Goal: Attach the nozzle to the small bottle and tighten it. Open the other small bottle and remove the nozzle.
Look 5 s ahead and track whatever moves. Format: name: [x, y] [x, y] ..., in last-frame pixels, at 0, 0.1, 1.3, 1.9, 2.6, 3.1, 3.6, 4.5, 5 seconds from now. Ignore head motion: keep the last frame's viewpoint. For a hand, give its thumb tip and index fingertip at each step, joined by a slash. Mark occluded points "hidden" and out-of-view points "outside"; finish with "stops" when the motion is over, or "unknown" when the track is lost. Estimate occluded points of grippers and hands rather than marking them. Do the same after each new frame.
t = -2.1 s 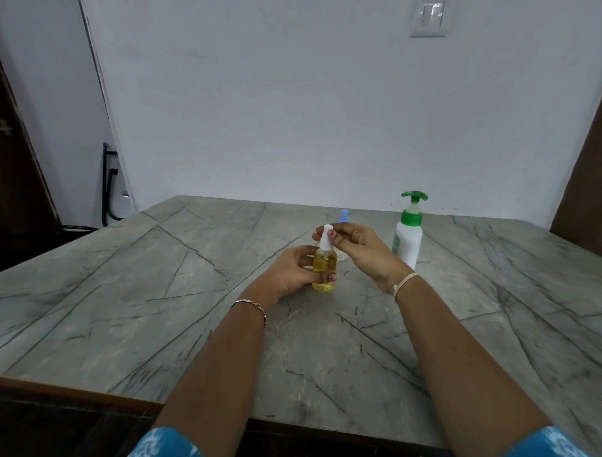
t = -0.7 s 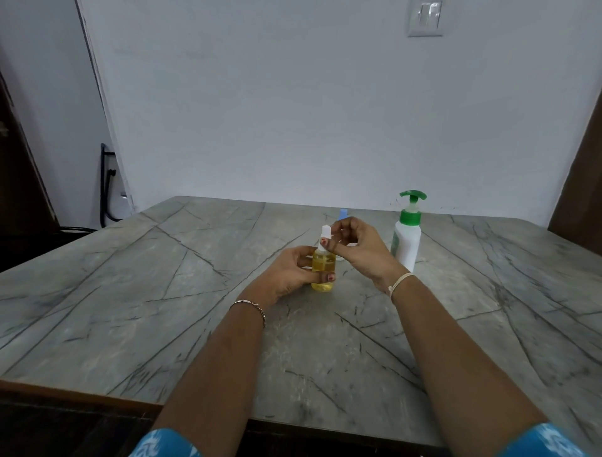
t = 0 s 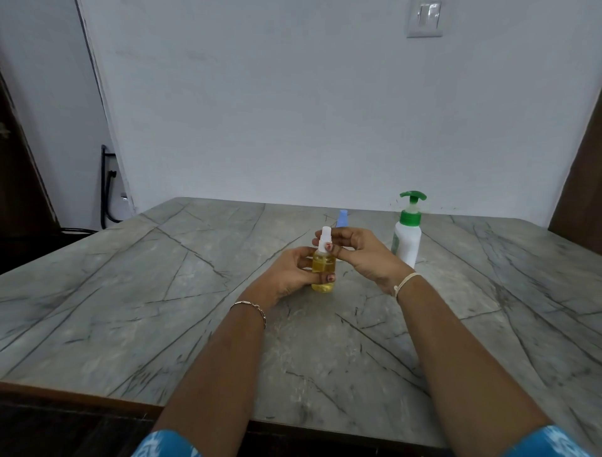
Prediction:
small bottle of yellow liquid: [324, 271] [323, 271] [321, 268] [309, 260] [288, 250] stops
white spray nozzle: [325, 239] [325, 239] [324, 236] [311, 230] [289, 222] stops
small clear bottle with label: hidden hidden hidden [339, 245] [339, 245] [339, 245] [340, 245] [320, 273] [311, 282]
blue spray nozzle with tube: [342, 220] [342, 220] [342, 220] [342, 220] [342, 220] [342, 220] [341, 219] [326, 244] [314, 252]
left hand: [333, 279]/[324, 259] [334, 279]/[323, 258] [336, 271]/[323, 252] [326, 265]/[308, 246] [301, 254]/[277, 236] [295, 259]/[272, 243] [292, 258]/[276, 242] [322, 263]/[308, 255] [332, 285]/[315, 266]
right hand: [324, 246]/[318, 235] [323, 245]/[317, 234] [318, 241]/[322, 226] [324, 240]/[327, 227] [348, 240]/[344, 232] [337, 245]/[357, 232] [328, 247]/[347, 235] [308, 278]/[320, 263] [318, 294]/[322, 268]

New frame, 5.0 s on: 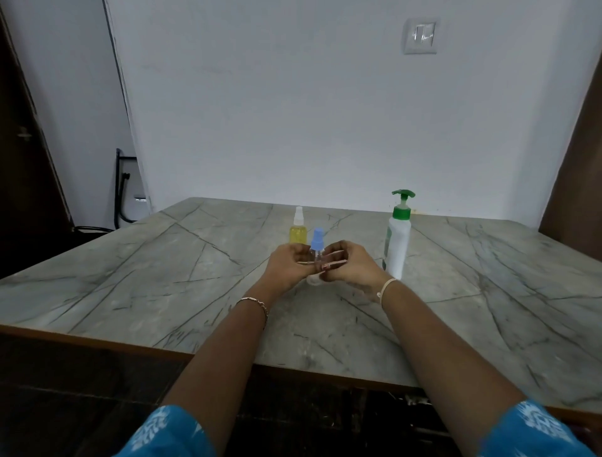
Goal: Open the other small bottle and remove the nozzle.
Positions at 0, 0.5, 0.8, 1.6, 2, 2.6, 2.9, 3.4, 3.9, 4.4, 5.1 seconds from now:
small clear bottle with label: [315, 267] [314, 266] [315, 265] [315, 266] [315, 265] [316, 264] [313, 264] [276, 257] [263, 252] stops
blue spray nozzle with tube: [318, 239] [317, 237] [318, 236] [317, 237] [317, 236] [330, 219] [351, 212] [342, 226] [307, 251] stops
left hand: [333, 269]/[318, 255] [329, 265]/[317, 252] [327, 263]/[320, 253] [326, 266]/[321, 253] [327, 265]/[321, 251] [330, 265]/[319, 252] [326, 271]/[316, 253] [289, 261]/[277, 247] [279, 257]/[266, 245] [277, 255]/[267, 244] [280, 259]/[269, 245]
right hand: [321, 278]/[325, 256] [305, 242]/[320, 235] [312, 242]/[318, 232] [311, 244]/[319, 231] [313, 241]/[309, 229] [323, 223]/[323, 214] [344, 216]/[345, 206] [333, 226]/[337, 220] [302, 257]/[311, 251] stops

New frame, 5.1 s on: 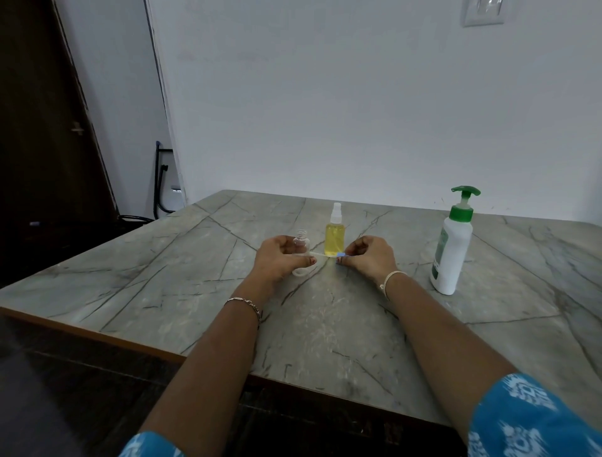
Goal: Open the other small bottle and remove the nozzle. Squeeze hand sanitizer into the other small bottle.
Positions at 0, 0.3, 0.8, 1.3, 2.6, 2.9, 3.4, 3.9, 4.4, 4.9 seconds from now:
small clear bottle with label: [301, 255] [301, 255] [337, 263] [380, 274] [394, 261] stops
white sanitizer bottle with green pump: [453, 243] [453, 243] [453, 243] [453, 243] [458, 245] [461, 251] [460, 254] [461, 259] stops
left hand: [315, 261]/[303, 245] [314, 263]/[303, 245] [350, 269]/[338, 253] [396, 284]/[382, 265] [409, 269]/[391, 252] [409, 270]/[394, 251] [411, 269]/[393, 250] [410, 266]/[399, 250] [410, 268]/[400, 252] [416, 255]/[398, 241]
right hand: [335, 261]/[347, 255] [346, 246]/[351, 250] [375, 243]/[378, 259] [435, 240]/[428, 247] [433, 235]/[486, 174] [429, 255]/[438, 186] [422, 265]/[414, 204] [430, 268]/[406, 214] [431, 273]/[408, 222] [428, 268]/[411, 224]

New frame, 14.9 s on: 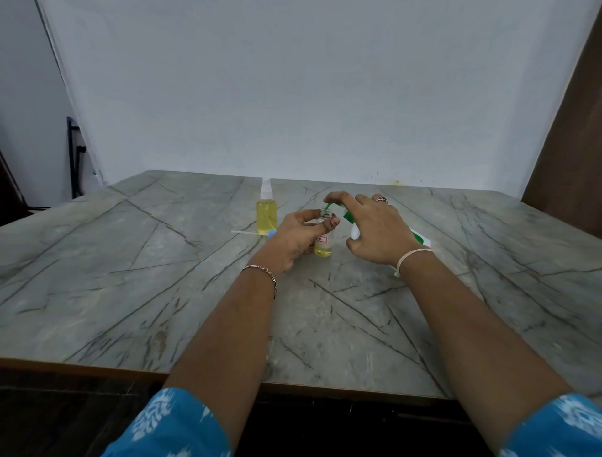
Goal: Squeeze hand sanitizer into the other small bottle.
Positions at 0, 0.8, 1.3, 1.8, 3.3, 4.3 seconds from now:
right hand: [350, 237]/[331, 197] [350, 237]/[335, 198] [350, 237]/[334, 197] [349, 234]/[324, 184] [347, 234]/[329, 196] [347, 236]/[332, 200]

